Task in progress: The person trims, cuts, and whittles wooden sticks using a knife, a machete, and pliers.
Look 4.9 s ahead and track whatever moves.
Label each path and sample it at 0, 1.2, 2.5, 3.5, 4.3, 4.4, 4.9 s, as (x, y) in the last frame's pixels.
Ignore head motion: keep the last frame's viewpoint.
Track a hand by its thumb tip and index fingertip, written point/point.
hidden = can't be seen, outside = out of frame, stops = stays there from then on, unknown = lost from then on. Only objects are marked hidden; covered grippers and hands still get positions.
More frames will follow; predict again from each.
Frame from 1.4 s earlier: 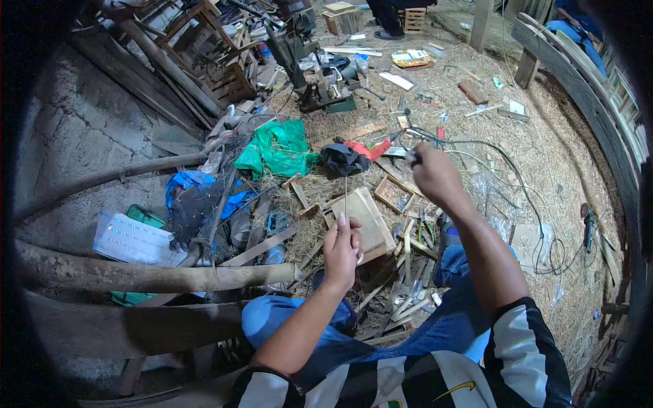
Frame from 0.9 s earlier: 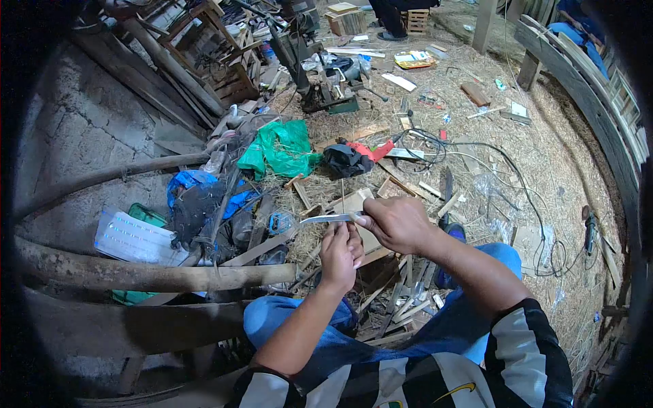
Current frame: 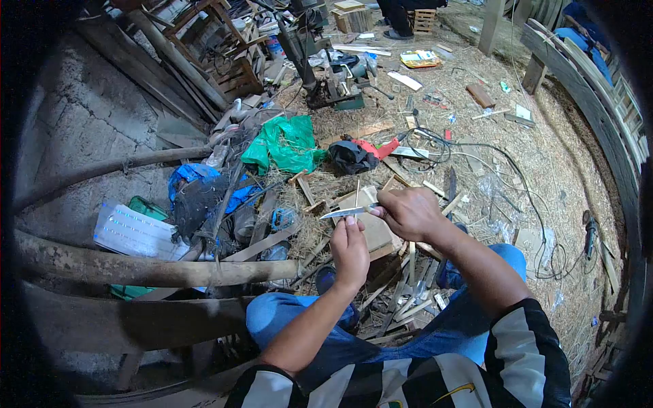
steel-bladed knife: (362, 210) (395, 178) (404, 153) (357, 210) (357, 215) (359, 210) (399, 167)
thin wooden stick: (356, 204) (355, 215) (352, 219) (355, 206) (354, 209) (355, 208) (351, 212)
left hand: (348, 219)/(361, 230) (347, 223)/(358, 241) (344, 222)/(354, 241) (347, 217)/(358, 237) (350, 217)/(361, 234) (350, 218)/(360, 235) (341, 219)/(353, 240)
right hand: (375, 211)/(388, 206) (394, 179)/(406, 179) (411, 157)/(422, 160) (374, 214)/(388, 208) (372, 218)/(386, 213) (374, 214)/(388, 209) (402, 169)/(413, 171)

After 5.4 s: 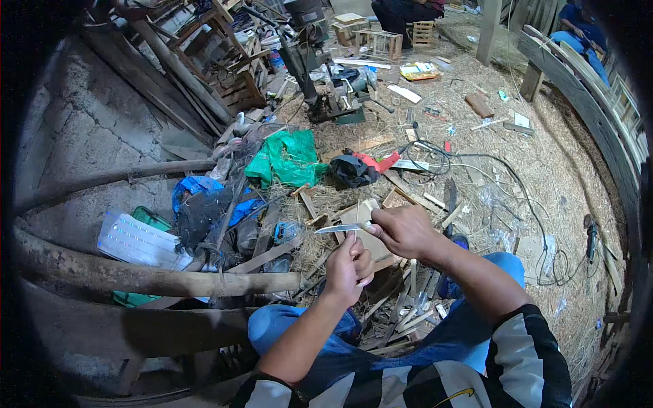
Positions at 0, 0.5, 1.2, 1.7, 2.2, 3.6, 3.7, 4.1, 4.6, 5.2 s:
steel-bladed knife: (355, 226) (374, 195) (360, 221) (362, 215) (384, 181) (363, 217) (370, 203) (357, 224) (379, 182) (375, 193)
left hand: (348, 231)/(354, 253) (341, 229)/(357, 245) (351, 231)/(363, 247) (354, 231)/(366, 240) (361, 237)/(370, 244) (351, 231)/(361, 245) (350, 232)/(360, 247) (349, 230)/(358, 240) (352, 234)/(361, 249) (350, 232)/(358, 250)
right hand: (369, 228)/(384, 223) (389, 201)/(397, 197) (376, 224)/(388, 219) (378, 219)/(390, 214) (398, 189)/(409, 190) (376, 219)/(387, 213) (382, 207)/(392, 204) (372, 229)/(384, 222) (394, 190)/(403, 188) (386, 199)/(397, 198)

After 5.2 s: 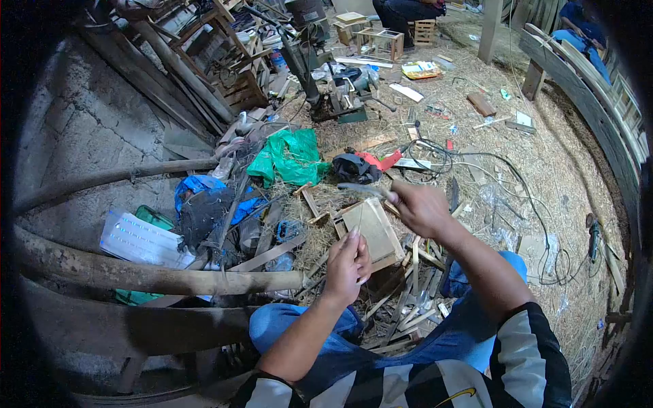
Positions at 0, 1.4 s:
steel-bladed knife: (377, 191) (373, 204)

